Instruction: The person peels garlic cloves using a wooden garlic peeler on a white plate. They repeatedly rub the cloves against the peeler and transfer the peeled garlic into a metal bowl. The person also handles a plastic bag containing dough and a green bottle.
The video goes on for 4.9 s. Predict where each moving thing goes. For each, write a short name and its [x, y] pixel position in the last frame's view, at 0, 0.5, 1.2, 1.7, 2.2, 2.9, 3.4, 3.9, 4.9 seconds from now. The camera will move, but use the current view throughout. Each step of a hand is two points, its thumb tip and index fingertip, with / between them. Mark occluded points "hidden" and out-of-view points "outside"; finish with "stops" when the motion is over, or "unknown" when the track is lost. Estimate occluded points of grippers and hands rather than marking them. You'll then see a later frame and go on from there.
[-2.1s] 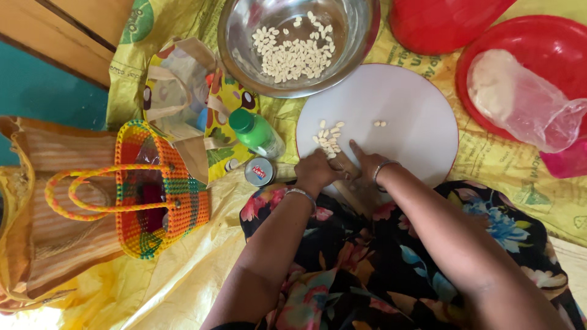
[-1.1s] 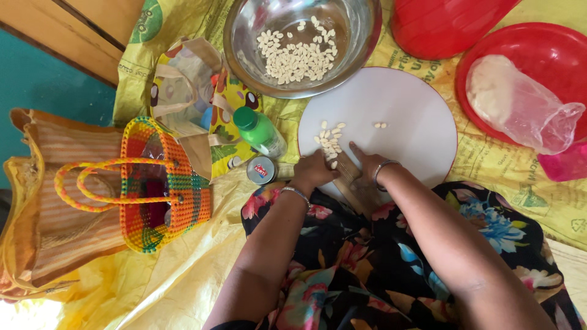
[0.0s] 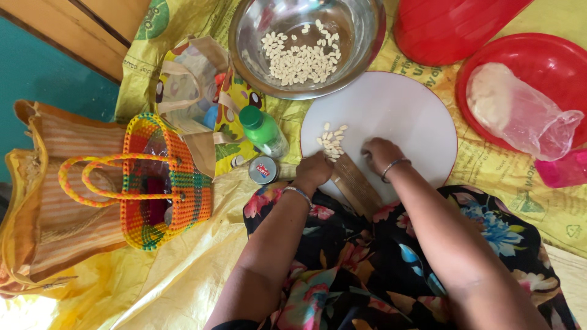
left hand: [330, 158]/[325, 158] [337, 165]/[324, 158] [357, 181]/[324, 162] [348, 176]/[326, 163] [339, 170]/[325, 165] [332, 155]/[323, 161] [354, 174]/[323, 166] [352, 176]/[326, 163] [338, 165]/[327, 162]
right hand: [370, 155]/[364, 153] [354, 170]/[349, 161] [357, 183]/[363, 170] [362, 183]/[363, 172] [358, 184]/[361, 172] [342, 175]/[336, 165] [362, 192]/[358, 150] [358, 201]/[357, 149] [345, 202]/[360, 151]

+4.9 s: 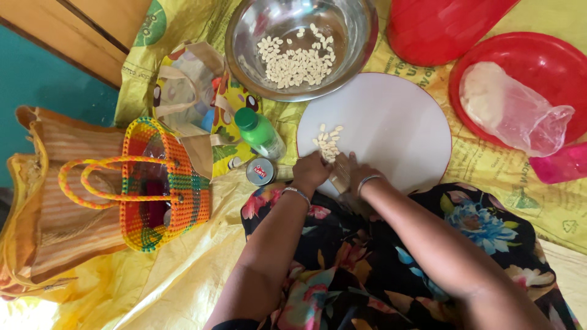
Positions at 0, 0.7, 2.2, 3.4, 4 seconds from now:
ridged wooden board: [349, 189] [392, 158] [383, 144] stops
handful of small pale pieces: [327, 142] [327, 142] [333, 151] [387, 169] [371, 172]
left hand: [334, 165]/[323, 163] [329, 176]/[310, 155] [332, 148]/[333, 143] [332, 170]/[335, 142] [331, 169]/[333, 159]
right hand: [341, 202]/[355, 151] [358, 169]/[365, 145] [336, 164]/[335, 152] [389, 145]/[375, 153] [370, 154]/[360, 164]

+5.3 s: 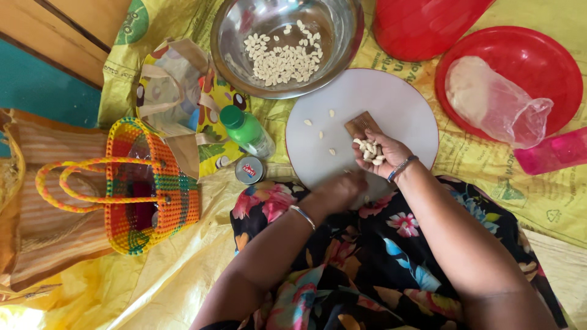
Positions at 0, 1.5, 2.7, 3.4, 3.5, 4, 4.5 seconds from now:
handful of small pale pieces: [371, 151] [378, 154] [374, 154] [372, 164] [372, 164] [373, 159] [363, 59]
left hand: [354, 196]/[363, 189] [340, 157]/[334, 133] [321, 137]/[320, 128] [336, 137]/[338, 133] [346, 140]/[348, 137] [322, 109]/[322, 110] [341, 121]/[343, 116]
right hand: [369, 132]/[358, 137] [377, 135]/[367, 143] [371, 135]/[362, 142] [368, 146]/[362, 154] [368, 146]/[361, 154] [372, 141]/[364, 148] [374, 36]/[358, 48]

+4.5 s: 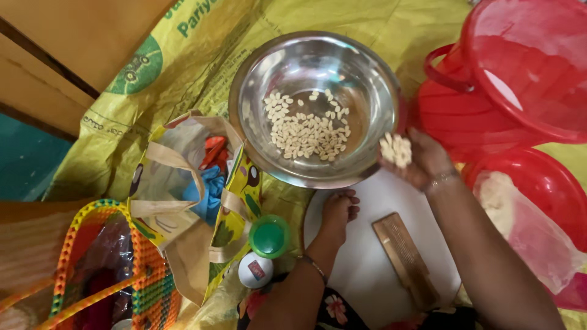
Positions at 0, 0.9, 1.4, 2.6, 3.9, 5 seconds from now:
handful of small pale pieces: [395, 149] [338, 109] hidden hidden hidden hidden
left hand: [351, 203]/[352, 196] [383, 218]/[383, 207] [397, 231]/[395, 220] [390, 226]/[378, 195] [387, 225]/[382, 194] [388, 228]/[390, 199]
right hand: [414, 129]/[391, 135] [356, 97]/[351, 101] [332, 134]/[323, 119] [335, 144]/[318, 126] [349, 135]/[344, 123] [358, 140]/[348, 125]

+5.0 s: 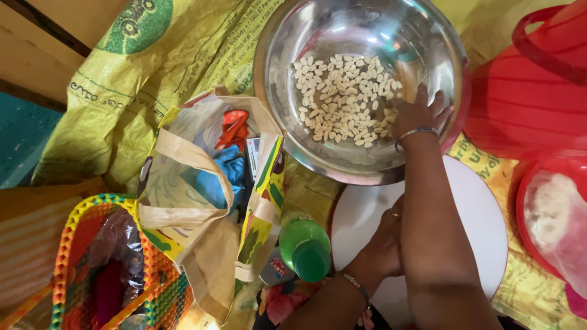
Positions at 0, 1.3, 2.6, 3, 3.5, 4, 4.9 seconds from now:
ridged wooden board: hidden [436, 264] [466, 300] stops
green plastic bottle: [303, 244] [303, 244] outside outside outside outside outside
green bottle cap: [312, 261] [312, 261] hidden hidden outside outside outside
left hand: [434, 242]/[439, 209] outside/[479, 320] outside outside outside outside outside
right hand: [396, 125]/[385, 105] [336, 193]/[342, 186] outside outside outside outside unknown

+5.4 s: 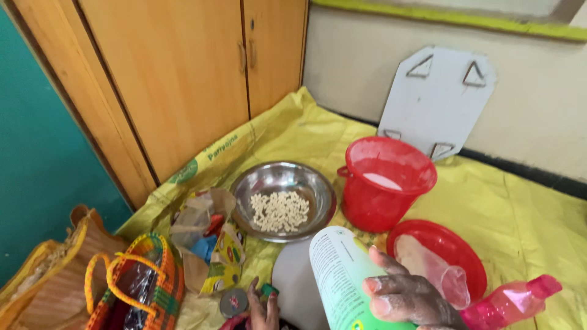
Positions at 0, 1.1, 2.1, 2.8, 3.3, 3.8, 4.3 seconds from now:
green plastic bottle: [358, 289] [372, 261] [301, 291] [279, 298] [277, 293] [280, 286] [278, 282]
green bottle cap: [269, 292] hidden [219, 279] [278, 271] [278, 276] [279, 275] [274, 270]
right hand: outside/[407, 318] [417, 302]/[406, 285] [284, 316]/[300, 267] [268, 309]/[277, 271] [265, 316]/[274, 271] [265, 323]/[273, 270] [262, 304]/[270, 260]

